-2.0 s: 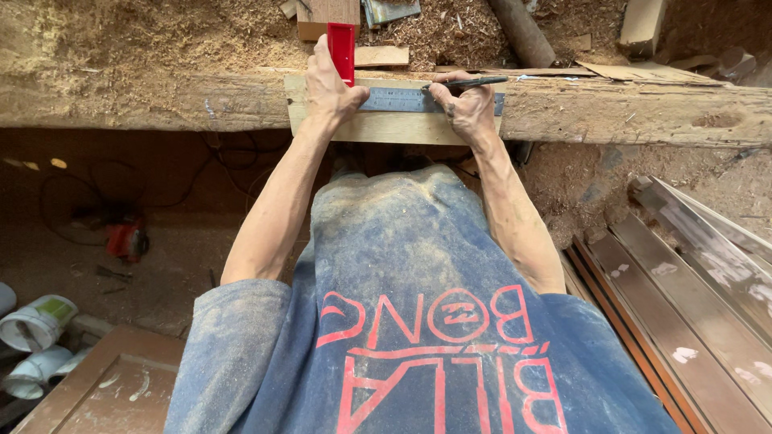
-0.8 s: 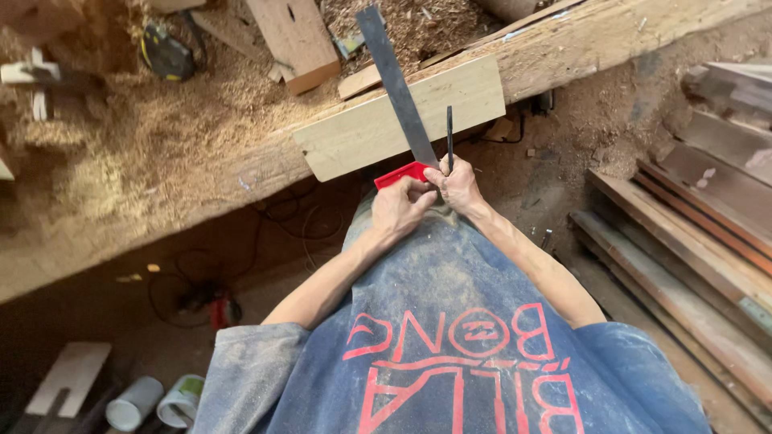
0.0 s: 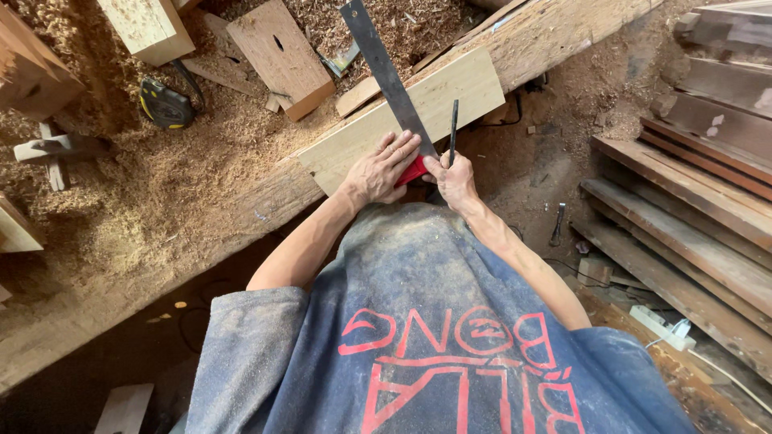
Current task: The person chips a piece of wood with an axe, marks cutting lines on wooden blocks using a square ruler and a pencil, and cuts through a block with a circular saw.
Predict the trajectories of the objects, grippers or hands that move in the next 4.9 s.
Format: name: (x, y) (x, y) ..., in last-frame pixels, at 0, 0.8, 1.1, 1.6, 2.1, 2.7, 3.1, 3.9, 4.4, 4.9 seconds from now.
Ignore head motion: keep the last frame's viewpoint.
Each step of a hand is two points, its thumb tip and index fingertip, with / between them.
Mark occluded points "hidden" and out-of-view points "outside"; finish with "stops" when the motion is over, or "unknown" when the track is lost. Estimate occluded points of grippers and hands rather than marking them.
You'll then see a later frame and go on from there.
try square with red handle: (396, 99) (392, 93) (393, 91) (394, 92) (417, 75) outside outside stops
dark pencil: (454, 130) (438, 114) (445, 144) (442, 116) (461, 116) outside outside stops
long pale wooden board: (398, 122) (398, 122) (398, 122) (398, 122) (398, 122) (398, 122) (390, 82) (402, 108) (475, 51) (532, 68)
left hand: (403, 189)/(417, 146) (401, 186)/(411, 144) (400, 188)/(412, 146) (395, 192)/(411, 150) (400, 172)/(410, 139) (343, 137)/(331, 132) (344, 140)/(336, 144) (396, 133)/(388, 120) (446, 83)/(419, 44) (498, 81)/(475, 48)
right hand: (429, 155)/(445, 166) (422, 102)/(420, 93) (425, 129)/(425, 123) (423, 107)/(424, 100) (435, 140)/(443, 143) outside (404, 60)/(418, 21) (442, 100)/(456, 77) (467, 115)/(461, 105) (486, 141)/(494, 127)

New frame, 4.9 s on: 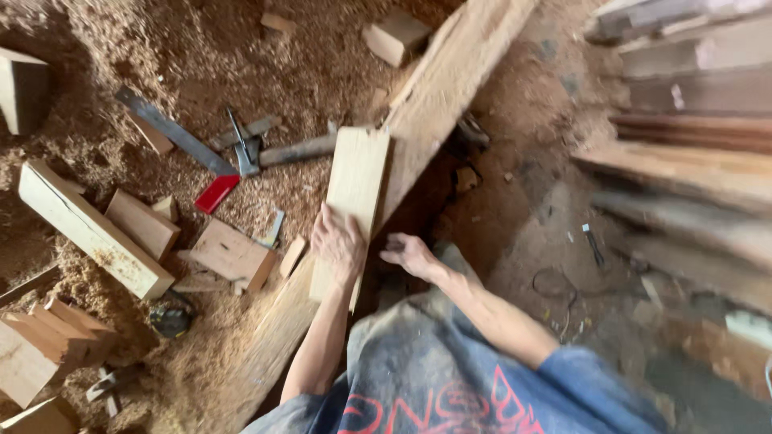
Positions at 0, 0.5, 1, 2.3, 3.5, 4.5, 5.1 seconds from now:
long pale wooden board: (352, 207) (370, 135) (373, 136) (377, 206) (454, 164) (468, 172) (472, 176)
red circular saw: (468, 135) hidden hidden (474, 267) (495, 298) (420, 264) (517, 318)
left hand: (353, 217)/(323, 205) (366, 173)/(340, 160) (365, 170)/(341, 157) (385, 287)/(344, 246) (382, 146)/(368, 140) (398, 127)/(380, 133) (397, 130)/(382, 132)
right hand: (390, 253)/(396, 236) (472, 134)/(470, 129) (436, 131)/(437, 123) (464, 284)/(469, 275) (495, 323)/(501, 319) (434, 292)/(439, 282) (523, 350)/(534, 340)

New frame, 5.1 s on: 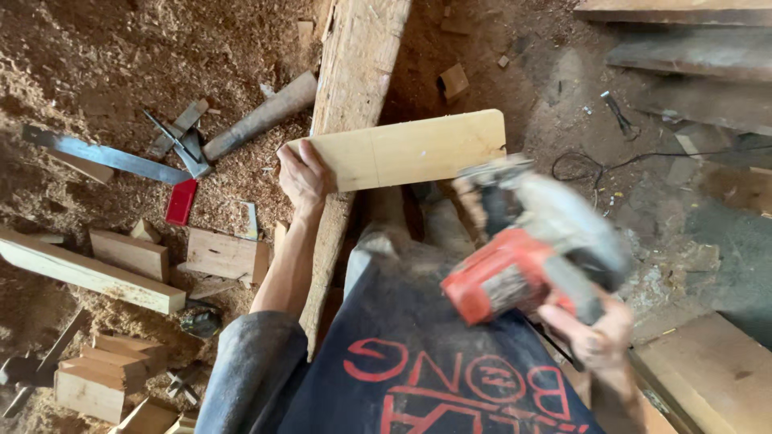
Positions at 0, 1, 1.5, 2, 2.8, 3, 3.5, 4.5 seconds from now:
red circular saw: (537, 247) (377, 249) (372, 239) stops
left hand: (304, 142)/(294, 150) (301, 133)/(283, 125) (308, 127)/(302, 142) (313, 129)/(304, 144) (317, 132)/(303, 142) stops
right hand: (546, 307)/(554, 288) (402, 294)/(404, 270) (392, 285)/(394, 257) (397, 283)/(401, 266) (397, 285)/(401, 272) stops

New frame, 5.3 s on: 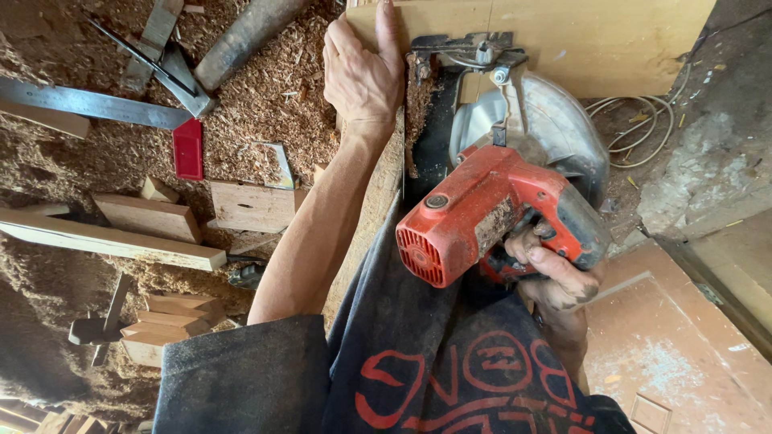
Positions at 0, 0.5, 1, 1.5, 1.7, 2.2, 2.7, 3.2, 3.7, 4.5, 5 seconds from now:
long pale wooden board: (531, 42) (535, 44) (543, 37) (545, 35) (548, 29) (552, 28) (561, 19) (580, 16) (605, 11) (671, 18) (663, 17)
red circular saw: (499, 183) (502, 180) (509, 171) (512, 162) (514, 157) (517, 151) (522, 140) (528, 130) (536, 119) (552, 88) (561, 77)
left hand: (389, 14)/(356, 31) (392, 15)/(359, 37) (396, 16)/(361, 42) (397, 14)/(362, 40) (397, 13)/(363, 39) (396, 17)/(362, 37) (402, 18)/(362, 31) (408, 20)/(362, 31) (411, 19)/(363, 30) (409, 17)/(367, 36) (396, 15)/(356, 35)
right hand: (546, 251)/(543, 233) (550, 253)/(544, 236) (558, 243)/(556, 224) (562, 235)/(555, 221) (564, 233)/(556, 219) (572, 233)/(564, 208) (576, 218)/(570, 198) (586, 212)/(578, 188) (595, 202)/(590, 162) (606, 169)/(612, 132) (605, 155)/(610, 119)

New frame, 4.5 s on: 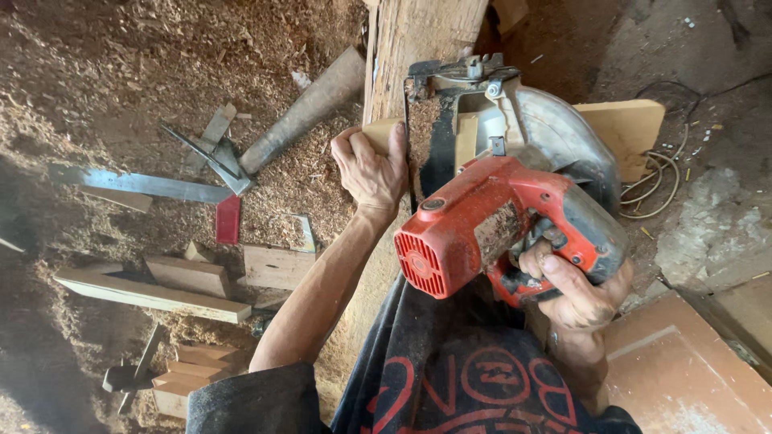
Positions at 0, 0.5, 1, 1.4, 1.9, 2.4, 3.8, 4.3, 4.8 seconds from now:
long pale wooden board: (609, 130) (608, 126) (503, 99) (466, 89) (440, 83) (440, 83) (544, 77) outside (316, 78)
short pale wooden block: hidden hidden hidden (418, 137) (467, 164) (499, 88) (400, 195) (389, 215) (285, 357)
red circular saw: (507, 193) (510, 189) (528, 144) (723, 66) outside outside (510, 9) stops
left hand: (401, 130)/(369, 142) (391, 128)/(361, 141) (398, 132)/(364, 139) (394, 112)/(362, 130) (436, 137)/(405, 142) (470, 49)/(435, 90) (340, 167)/(307, 186) (315, 208)/(307, 209) (287, 357)/(306, 347)
right hand: (555, 258)/(558, 228) (552, 247)/(553, 218) (566, 185)/(565, 164) (747, 122)/(768, 82) (690, 26)/outside outside (567, 86)/(580, 79) outside (359, 158)/(373, 106)

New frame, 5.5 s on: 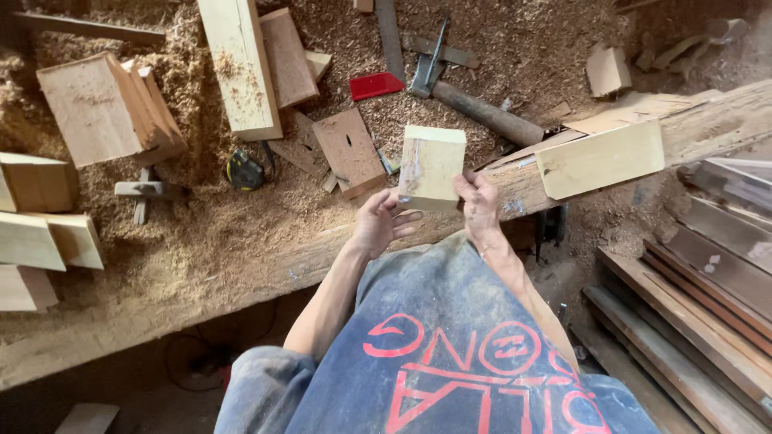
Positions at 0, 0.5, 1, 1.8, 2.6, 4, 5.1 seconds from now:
short pale wooden block: (432, 168) (374, 190) (372, 161) (392, 178) (398, 178) (347, 109) (151, 2)
small metal square: (390, 164) (390, 164) (420, 167) (421, 155) (426, 145) (430, 116) (430, 116)
left hand: (393, 192)/(412, 195) (372, 206)/(366, 201) (352, 167)/(350, 161) (386, 156)/(379, 159) (391, 155)/(385, 159) (306, 97)/(317, 92) (356, 130)/(337, 120)
right hand: (455, 174)/(451, 171) (433, 173)/(436, 167) (439, 168)/(438, 160) (422, 173)/(408, 163) (421, 162)/(415, 158) (455, 161)/(469, 160) (516, 170)/(524, 171)

